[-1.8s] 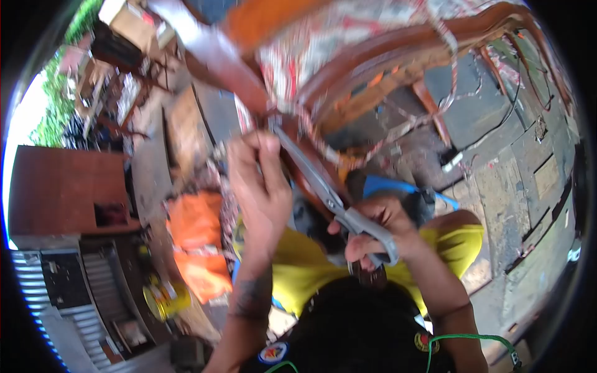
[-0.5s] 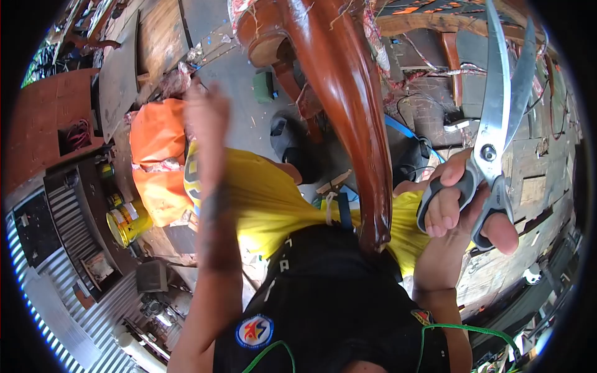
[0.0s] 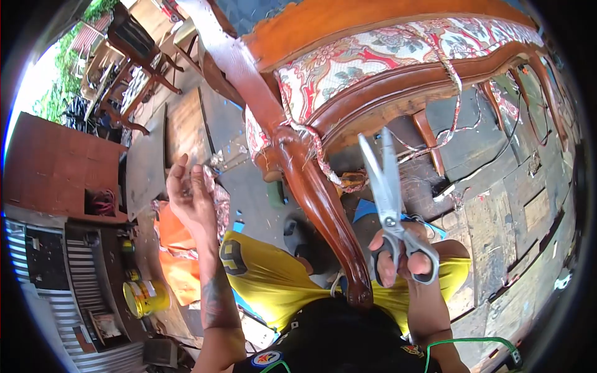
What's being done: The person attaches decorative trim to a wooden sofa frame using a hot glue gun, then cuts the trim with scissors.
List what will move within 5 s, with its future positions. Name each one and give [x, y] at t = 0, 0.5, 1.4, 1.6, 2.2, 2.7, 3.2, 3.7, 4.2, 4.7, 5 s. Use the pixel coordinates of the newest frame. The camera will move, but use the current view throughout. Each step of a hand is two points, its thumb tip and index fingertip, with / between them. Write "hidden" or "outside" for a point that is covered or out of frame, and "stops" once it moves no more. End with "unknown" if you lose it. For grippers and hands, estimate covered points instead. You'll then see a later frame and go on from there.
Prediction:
large grey-handled scissors: [390, 221] [370, 231] [355, 236] [351, 230] [346, 221] [345, 218] [369, 216] [356, 230] [348, 219] [403, 203] [399, 210]
red and white fabric trim cord: [401, 160] [403, 167] [404, 173] [404, 174] [404, 168] [406, 168] [405, 166] [407, 165] [406, 163] [422, 153] [416, 162]
left hand: [198, 168]/[195, 160] [333, 152]/[303, 152] [301, 151]/[298, 160] [298, 149]/[294, 158] [302, 150]/[300, 154] [308, 149]/[305, 153] [276, 142]/[271, 138] [309, 144]/[303, 145] [302, 147]/[299, 150] [334, 162]/[308, 155] [309, 152]/[293, 147]
right hand: [418, 266]/[369, 242] [387, 269]/[358, 254] [369, 274]/[350, 263] [359, 268]/[346, 259] [337, 259]/[338, 248] [327, 256]/[333, 243] [380, 262]/[355, 243] [361, 272]/[350, 258] [338, 258]/[339, 245] [403, 266]/[383, 224] [396, 267]/[382, 229]

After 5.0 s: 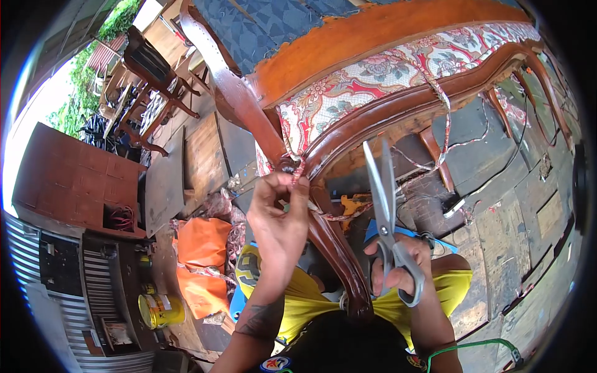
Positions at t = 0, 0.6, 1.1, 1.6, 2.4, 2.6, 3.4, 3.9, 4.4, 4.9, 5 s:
large grey-handled scissors: [384, 230] [348, 238] [330, 238] [326, 235] [355, 245] [346, 238] [359, 223] [392, 193] [352, 165] [338, 135] [332, 132]
red and white fabric trim cord: [399, 186] [394, 193] [394, 197] [390, 198] [389, 202] [389, 205] [383, 198] [364, 188] [398, 179] [425, 169] [426, 170]
left hand: [303, 181]/[289, 176] [292, 174]/[287, 170] [290, 178]/[289, 187] [286, 179]/[287, 188] [288, 177]/[294, 175] [288, 175]/[300, 174] [283, 176]/[291, 179] [286, 166]/[286, 156] [276, 190]/[279, 175] [299, 175]/[291, 167] [301, 165]/[289, 159]
right hand: [380, 282]/[370, 248] [347, 278]/[340, 262] [324, 272]/[320, 267] [320, 268]/[318, 265] [331, 287]/[359, 257] [325, 279]/[356, 244] [331, 258]/[354, 238] [357, 224]/[378, 194] [329, 191]/[351, 167] [322, 170]/[337, 141] [316, 167]/[332, 140]

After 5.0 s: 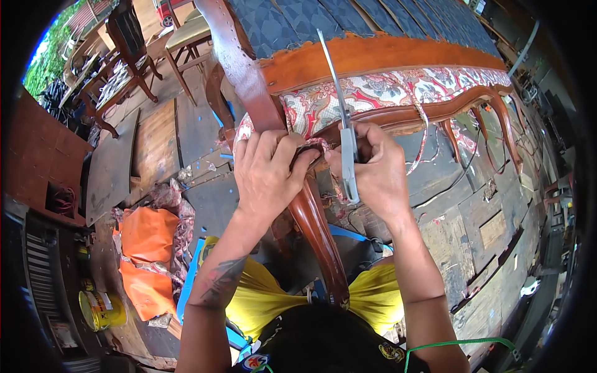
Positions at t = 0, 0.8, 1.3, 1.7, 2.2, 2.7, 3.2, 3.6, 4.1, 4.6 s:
large grey-handled scissors: [345, 126] [360, 127] [361, 124] [374, 163] [340, 217] [336, 206] [341, 223] [345, 212] [364, 191] [358, 185]
red and white fabric trim cord: [413, 167] [416, 165] [414, 169] [352, 182] [367, 179] [369, 183] [372, 178] [369, 177] [373, 171] [372, 170]
left hand: [305, 151]/[300, 143] [308, 151]/[307, 142] [306, 151]/[311, 143] [307, 144]/[307, 139] [306, 145]/[306, 138] [307, 147]/[308, 140] [294, 157]/[295, 151] [292, 158]/[291, 154] [290, 159]/[287, 154] [288, 157]/[286, 154]
right hand: [328, 153]/[340, 133] [340, 152]/[350, 140] [339, 149]/[352, 132] [346, 201]/[354, 177] [331, 250]/[330, 231] [328, 239]/[328, 223] [339, 256]/[334, 238] [339, 248]/[346, 232] [363, 221]/[370, 209] [359, 217]/[369, 206]

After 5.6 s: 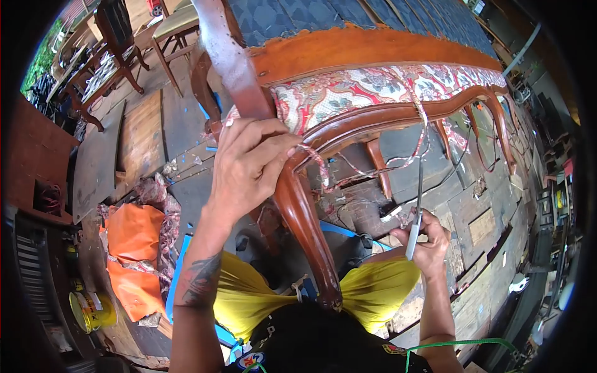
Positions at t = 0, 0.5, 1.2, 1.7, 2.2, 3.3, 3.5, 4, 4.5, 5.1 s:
large grey-handled scissors: [417, 216] [347, 158] [395, 195] [355, 217] [346, 197] [334, 206] [332, 204] [329, 203] [331, 205] [389, 233]
red and white fabric trim cord: [375, 172] [393, 174] [373, 184] [376, 187] [370, 178] [372, 175] [372, 188] [369, 184] [368, 183] [373, 176]
left hand: [282, 148]/[291, 139] [290, 146]/[298, 137] [309, 161]/[323, 150] [296, 124]/[296, 120] [278, 117]/[282, 112] [277, 140]/[287, 131] [275, 138]/[285, 128] [276, 137]/[286, 125] [275, 131]/[283, 122] [298, 119]/[291, 119]
right hand: [388, 234]/[412, 210] [326, 179]/[348, 155] [357, 223]/[386, 188] [345, 246]/[365, 217] [341, 230]/[359, 206] [325, 239]/[344, 215] [326, 239]/[343, 210] [324, 238]/[343, 204] [324, 241]/[343, 212] [386, 262]/[399, 241]

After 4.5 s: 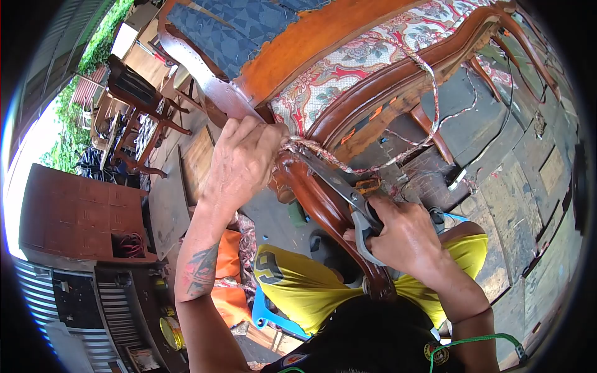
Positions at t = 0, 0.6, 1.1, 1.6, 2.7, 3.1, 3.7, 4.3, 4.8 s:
large grey-handled scissors: [354, 197] [431, 211] [391, 144] [390, 136] [408, 177] [410, 176] [413, 171] stops
red and white fabric trim cord: [386, 164] [389, 154] [372, 157] [371, 155] [377, 202] [381, 205] stops
left hand: [275, 145]/[278, 135] [291, 127]/[289, 127] [301, 135]/[301, 126] [326, 188]/[326, 167] [357, 180]/[362, 164] [364, 179]/[365, 158] [373, 180]/[363, 153] stops
right hand: [354, 234]/[369, 201] [433, 245]/[444, 219] [370, 176]/[386, 142] [366, 167]/[383, 130] [424, 206]/[417, 166] [409, 208]/[419, 165] [424, 200]/[421, 163] [436, 201]/[428, 164] [409, 210]/[425, 168]

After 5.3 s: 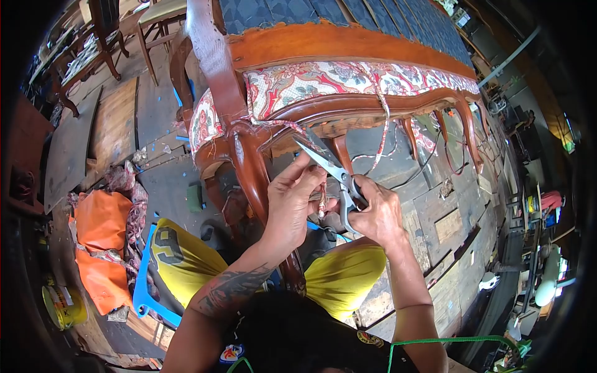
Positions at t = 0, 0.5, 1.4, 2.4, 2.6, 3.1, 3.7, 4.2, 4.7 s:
large grey-handled scissors: [343, 176] [349, 173] [362, 170] [360, 167] [361, 164] [362, 163] [358, 182] [356, 170] [366, 155]
red and white fabric trim cord: [323, 201] [321, 203] [317, 194] [319, 194] [320, 194] [320, 194] [316, 190] [316, 192] [322, 182]
left hand: [320, 172]/[318, 151] [321, 171]/[315, 149] [318, 157]/[319, 151] [319, 157]/[316, 148] [319, 157]/[316, 146] [319, 156]/[314, 145] [313, 157]/[315, 143] [317, 161]/[318, 145] [319, 160]/[318, 148]
right hand: [339, 208]/[352, 178] [350, 202]/[358, 179] [377, 198]/[374, 164] [379, 195]/[375, 161] [379, 192]/[375, 159] [372, 185]/[375, 160] [347, 202]/[365, 180] [364, 194]/[368, 164] [331, 179]/[350, 152]

